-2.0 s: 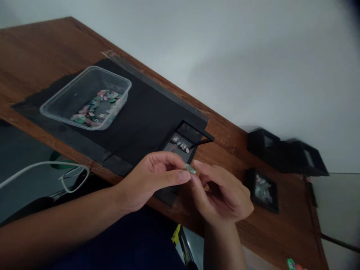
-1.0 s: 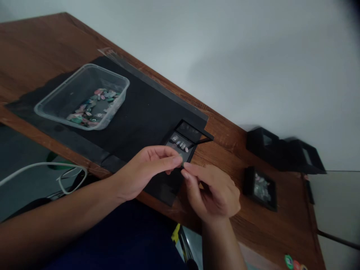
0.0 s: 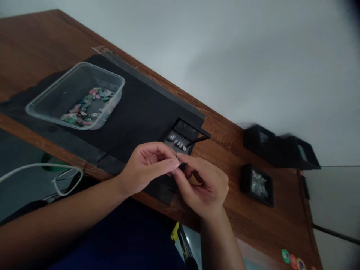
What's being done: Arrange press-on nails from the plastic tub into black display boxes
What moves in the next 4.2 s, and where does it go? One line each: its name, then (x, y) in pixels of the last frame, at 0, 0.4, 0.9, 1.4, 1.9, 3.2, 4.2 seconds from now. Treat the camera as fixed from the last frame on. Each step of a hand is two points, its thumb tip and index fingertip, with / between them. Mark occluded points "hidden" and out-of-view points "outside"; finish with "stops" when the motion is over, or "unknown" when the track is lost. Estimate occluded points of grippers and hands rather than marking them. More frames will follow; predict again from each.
green press-on nail: (177, 157) (177, 163) (174, 163) (172, 162) (172, 158) (171, 158) hidden
left hand: (181, 163)/(176, 164) (177, 163)/(179, 167) (168, 162)/(178, 168) (167, 163)/(176, 167) (166, 159)/(174, 162) (174, 163)/(176, 153) (168, 144)/(170, 137)
right hand: (175, 166)/(176, 156) (176, 168)/(174, 157) (175, 169)/(171, 157) (172, 170)/(168, 156) (170, 166)/(171, 152) (173, 160)/(172, 163) (185, 152)/(184, 149)

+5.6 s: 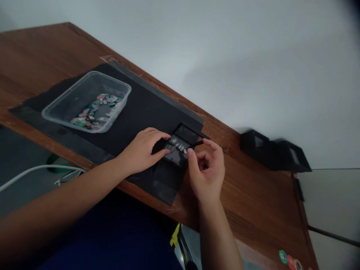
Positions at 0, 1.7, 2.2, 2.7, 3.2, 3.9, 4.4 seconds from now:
small pink press-on nail: hidden hidden (104, 108) (155, 139) (172, 158) (168, 161) (167, 163)
left hand: (169, 150)/(171, 139) (108, 123)/(108, 118) (102, 111)/(93, 113) (154, 143)/(149, 143) (175, 165)/(170, 164) (169, 168)/(165, 167) (167, 169)/(163, 167)
right hand: (190, 152)/(201, 141) (191, 169)/(209, 148) (235, 194)/(205, 150) (184, 164)/(185, 154) (176, 164)/(175, 153) (170, 167)/(166, 161) (170, 166)/(165, 161)

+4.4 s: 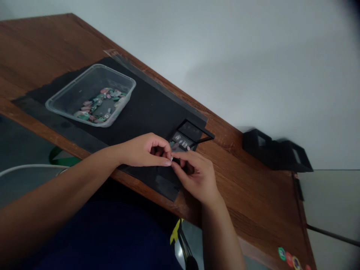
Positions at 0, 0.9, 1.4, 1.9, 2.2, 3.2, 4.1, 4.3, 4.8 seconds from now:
small pink press-on nail: (172, 158) (171, 157) (190, 149) (182, 149) (182, 150) (181, 151) (180, 150) stops
left hand: (172, 164)/(167, 163) (172, 161)/(167, 161) (176, 153)/(165, 162) (175, 155)/(163, 161) (175, 156)/(164, 161) (174, 158)/(163, 163) stops
right hand: (174, 162)/(169, 157) (173, 163)/(170, 156) (190, 151)/(191, 146) (182, 153)/(182, 147) (181, 153)/(181, 147) (180, 154)/(181, 152) (181, 152)/(185, 150) (179, 152)/(182, 150) (179, 154)/(179, 150)

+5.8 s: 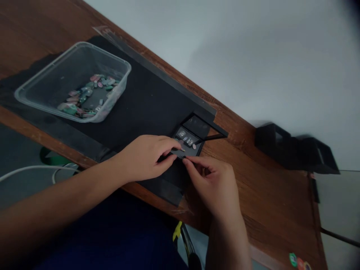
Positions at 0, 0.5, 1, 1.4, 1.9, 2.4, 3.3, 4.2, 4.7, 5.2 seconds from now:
left hand: (173, 155)/(180, 149) (175, 155)/(183, 151) (174, 156)/(183, 153) (174, 155)/(184, 153) (173, 157)/(185, 153) (175, 159)/(186, 147) (173, 155)/(183, 153) (174, 156)/(181, 157) stops
right hand: (186, 161)/(182, 160) (183, 162)/(181, 155) (184, 162)/(182, 153) (183, 163)/(181, 155) (182, 164)/(183, 154) (185, 162)/(187, 154) (183, 161)/(182, 153) (184, 157)/(180, 155) (184, 155)/(181, 148) (184, 155)/(181, 153)

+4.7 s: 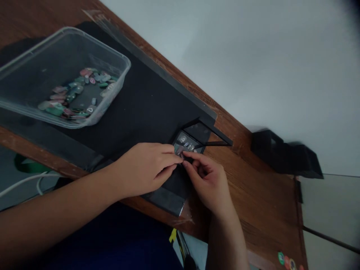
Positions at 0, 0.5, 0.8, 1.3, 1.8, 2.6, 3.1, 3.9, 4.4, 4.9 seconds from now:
small pink press-on nail: (182, 156) (183, 158) (184, 159) (193, 168) (185, 165) hidden hidden (189, 162) (182, 151) (184, 154)
left hand: (175, 163)/(183, 162) (175, 165)/(182, 164) (175, 167)/(183, 166) (186, 176)/(186, 165) (185, 170)/(184, 173) (182, 167)/(181, 171) (186, 175)/(188, 178) (183, 161)/(189, 155) (178, 148)/(182, 155) (173, 145)/(170, 151)
right hand: (186, 162)/(182, 153) (185, 161)/(182, 159) (187, 159)/(183, 160) (198, 169)/(193, 168) (189, 168)/(184, 168) (183, 170)/(187, 154) (184, 174)/(183, 173) (192, 168)/(187, 165) (191, 157)/(183, 151) (192, 160)/(184, 156)

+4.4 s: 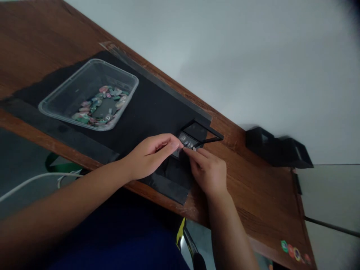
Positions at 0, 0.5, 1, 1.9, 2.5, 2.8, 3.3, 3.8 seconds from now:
small pink press-on nail: (183, 149) (185, 151) (187, 159) (189, 160) (187, 158) (186, 155) (184, 152) (185, 150)
left hand: (179, 143)/(183, 149) (175, 141)/(173, 148) (176, 142)/(173, 151) (177, 148)/(172, 155) (177, 149)/(172, 155) (177, 150)/(172, 156) (177, 151)/(173, 156) (178, 153)/(175, 156)
right hand: (191, 154)/(184, 149) (192, 156)/(185, 153) (193, 163)/(186, 161) (193, 160)/(190, 160) (190, 163)/(186, 156) (189, 159)/(186, 154) (186, 156)/(181, 150) (188, 153)/(188, 146)

